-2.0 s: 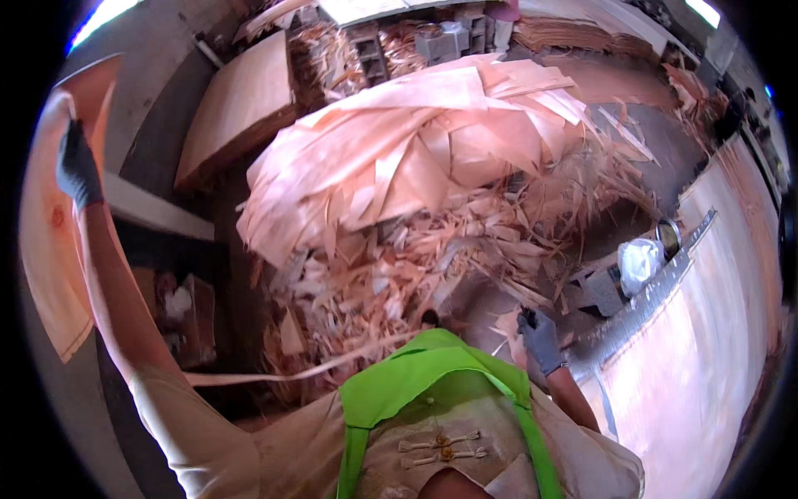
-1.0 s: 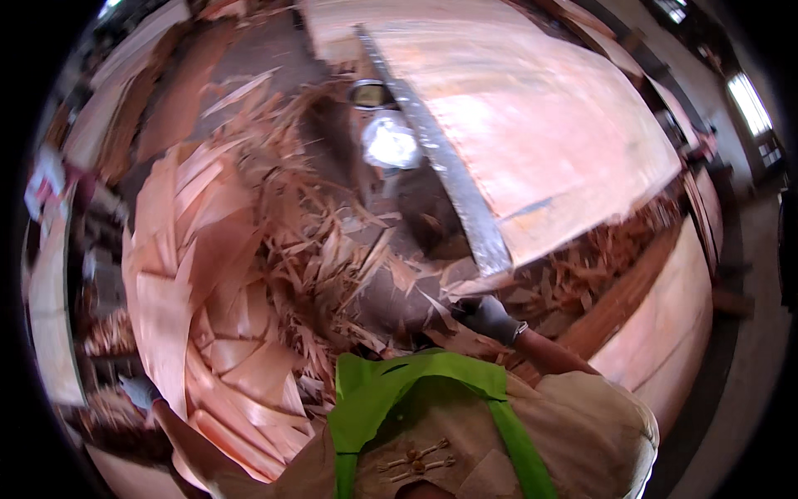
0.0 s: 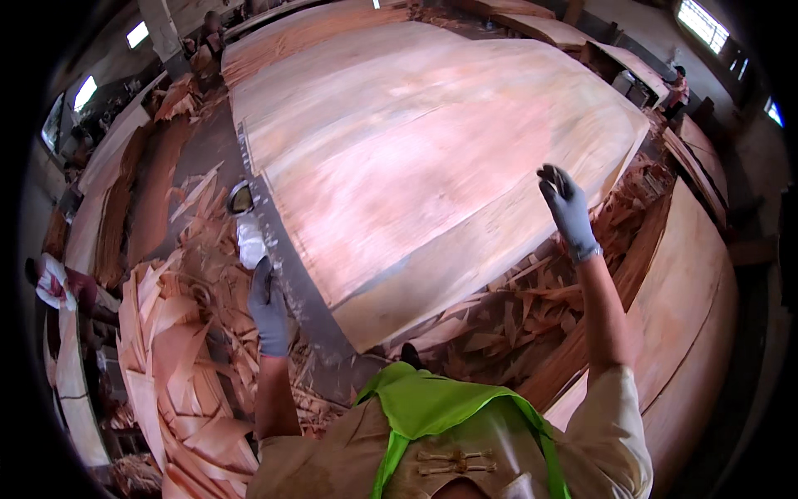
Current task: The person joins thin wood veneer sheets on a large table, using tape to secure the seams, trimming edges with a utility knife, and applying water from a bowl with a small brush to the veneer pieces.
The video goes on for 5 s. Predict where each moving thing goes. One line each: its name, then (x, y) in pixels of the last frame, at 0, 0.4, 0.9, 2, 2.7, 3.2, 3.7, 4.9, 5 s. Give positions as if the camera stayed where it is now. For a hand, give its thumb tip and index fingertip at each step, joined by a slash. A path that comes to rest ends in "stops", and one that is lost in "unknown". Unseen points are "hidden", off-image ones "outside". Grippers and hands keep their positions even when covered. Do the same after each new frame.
dark utility knife: (549, 178) (482, 48) outside (466, 69) (622, 124) (455, 263) (438, 285) (381, 330) (393, 329)
white paper tape strip: hidden outside outside (448, 67) (563, 169) (436, 267) (415, 288) (375, 326) (372, 329)
left hand: (274, 282)/(267, 263) (240, 257)/(231, 236) (280, 204)/(279, 182) (431, 20)/(435, 19) (350, 336)/(329, 345) (351, 337)/(346, 338) (349, 327)/(342, 326) (345, 321)/(346, 303) (344, 322)/(346, 303)
right hand: (543, 183)/(545, 166) (465, 49)/(473, 42) outside (459, 57)/(446, 52) (558, 146)/(552, 144) (445, 273)/(445, 276) (427, 292)/(429, 296) (376, 335)/(382, 335) (390, 330)/(393, 333)

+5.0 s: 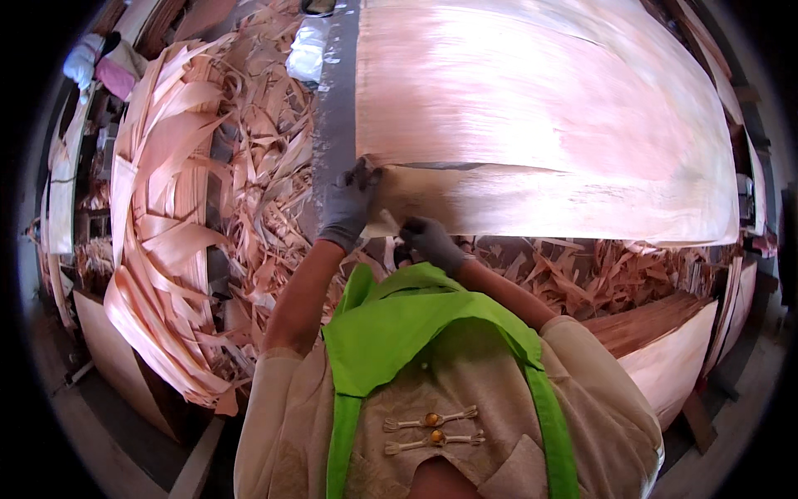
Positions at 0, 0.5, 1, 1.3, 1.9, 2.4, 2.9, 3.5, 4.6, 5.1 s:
dark utility knife: (411, 228) (538, 186) (535, 168) (513, 212) (632, 78) (524, 68) (495, 53) (405, 4) (505, 20) (491, 41)
white paper tape strip: (390, 223) (522, 180) (532, 187) (512, 197) (593, 15) (487, 33) (463, 26) (407, 10) outside (487, 36)
long thin veneer sliver: hidden hidden hidden hidden hidden (506, 32) outside outside stops
left hand: (363, 190)/(378, 170) (355, 192)/(371, 168) (498, 176)/(513, 164) (498, 181)/(514, 171) (443, 50)/(450, 40) (420, 13)/(421, 13) outside (372, 22)/(378, 10) (443, 18)/(457, 8) (473, 26)/(483, 24)
right hand: (408, 229)/(409, 231) (522, 184)/(518, 180) (518, 174)/(516, 176) (503, 213)/(501, 210) (591, 75)/(589, 66) (494, 65)/(492, 68) (473, 56)/(473, 60) (391, 10)/(390, 12) (484, 19)/(484, 19) (485, 41)/(482, 46)

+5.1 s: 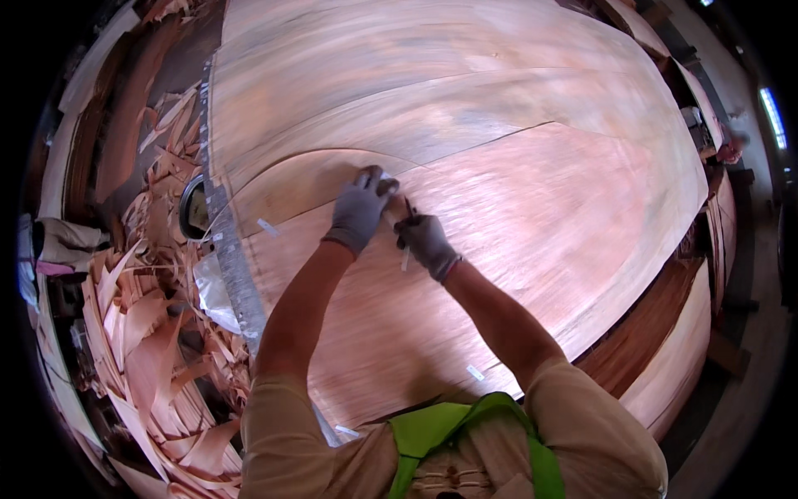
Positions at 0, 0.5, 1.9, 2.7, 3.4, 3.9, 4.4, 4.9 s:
dark utility knife: (409, 216) (518, 152) (589, 318) (587, 315) (653, 44) hidden (501, 232) (554, 333)
white paper tape strip: (404, 249) (498, 146) (581, 312) stops
white paper tape strip: hidden hidden hidden hidden hidden hidden (535, 71) (548, 370)
left hand: (381, 199)/(392, 186) (456, 149)/(449, 119) (538, 253)/(550, 235) (515, 296)/(527, 267) (399, 345)/(391, 321) (337, 356)/(323, 335) (612, 80)/outside (628, 462)/(708, 350)
right hand: (402, 221)/(401, 227) (502, 150)/(501, 156) (580, 314)/(578, 313) (580, 311)/(581, 314) (636, 22)/(628, 25) unknown

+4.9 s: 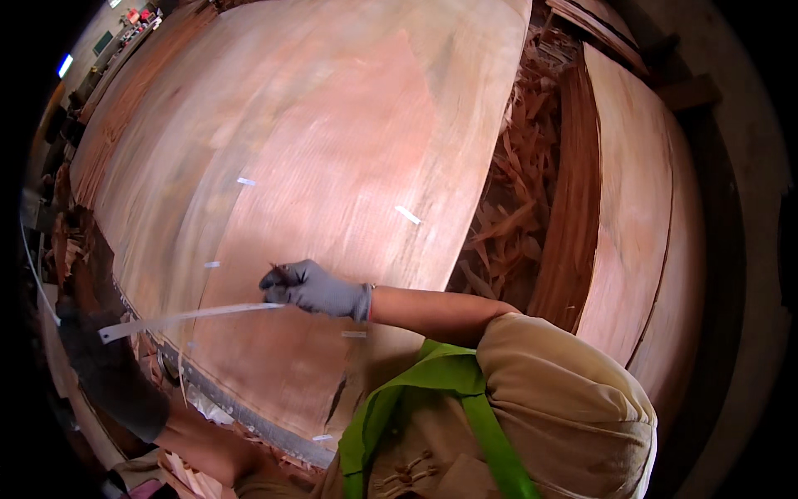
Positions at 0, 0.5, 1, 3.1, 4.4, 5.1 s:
dark utility knife: (282, 273) (485, 192) (540, 134) (354, 58) (411, 34) (489, 41)
white paper tape strip: (187, 317) (532, 207) (542, 150) (354, 57) (401, 34) (473, 37)
left hand: (91, 334)/(77, 307) (455, 184)/(451, 173) (427, 182)/(419, 172) (321, 100)/(315, 88) (393, 44)/(388, 36) (364, 57)/(349, 49)
right hand: (271, 289)/(267, 286) (469, 200)/(456, 184) (530, 143)/(529, 146) (346, 62)/(352, 67) (400, 37)/(402, 40) (477, 39)/(475, 42)

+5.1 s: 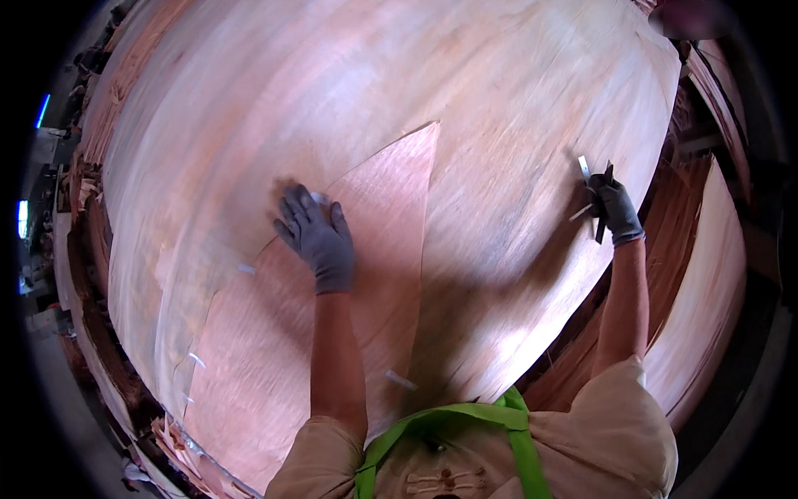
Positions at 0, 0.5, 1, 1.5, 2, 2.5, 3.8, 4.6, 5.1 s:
dark utility knife: (606, 193) (497, 145) (497, 142) (502, 141) (501, 141) (499, 140) (463, 130) (478, 170) (494, 209)
white paper tape strip: (586, 175) (472, 154) (470, 148) (474, 142) (472, 141) (471, 139) (446, 147) (476, 209) hidden
left hand: (342, 200)/(313, 179) (425, 201)/(415, 173) (446, 192)/(430, 189) (444, 171)/(433, 168) (397, 155)/(387, 150) (445, 155)/(428, 146) (421, 157)/(415, 125) (430, 163)/(445, 142) (453, 233)/(448, 223)
right hand: (590, 176)/(584, 178) (481, 150)/(478, 157) (480, 144)/(473, 148) (484, 140)/(477, 145) (481, 140)/(476, 148) (481, 139)/(479, 147) (437, 134)/(442, 141) (458, 182)/(466, 191) (460, 215)/(453, 216)

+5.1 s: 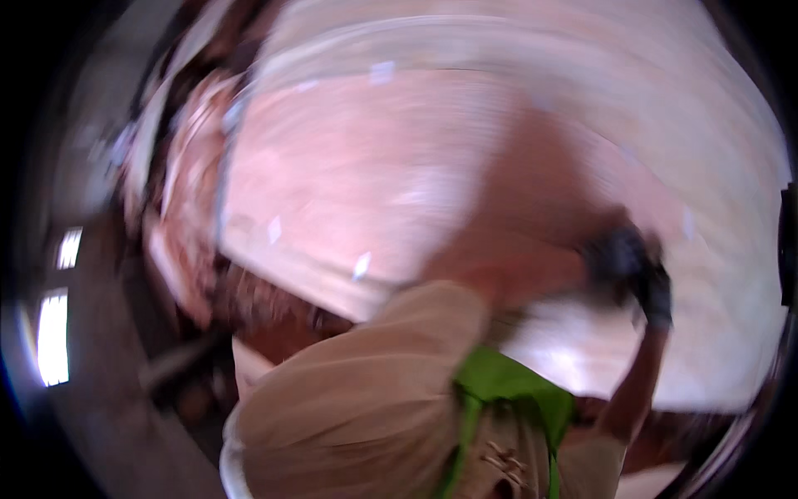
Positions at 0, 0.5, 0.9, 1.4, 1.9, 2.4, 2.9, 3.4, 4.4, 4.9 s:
dark utility knife: (652, 287) (630, 310) (574, 348) (349, 267) (351, 209) (317, 196) hidden hidden hidden hidden
white paper tape strip: hidden hidden hidden (332, 257) (349, 219) hidden hidden hidden hidden hidden
left hand: (635, 266)/(639, 259) (630, 260)/(634, 247) (350, 261)/(331, 243) (323, 350)/(312, 332) (345, 397)/(338, 388) (318, 359)/(316, 352) (320, 342)/(321, 339) (326, 322)/(329, 318) (237, 292)/(240, 293) (238, 273)/(238, 277)
right hand: (640, 264)/(635, 260) (633, 283)/(627, 286) (569, 331)/(568, 322) (335, 255)/(340, 259) (347, 221)/(356, 221) (321, 203)/(318, 200) (232, 204)/(228, 201) (240, 195)/(236, 190) (227, 197)/(229, 192) (247, 262)/(250, 259)

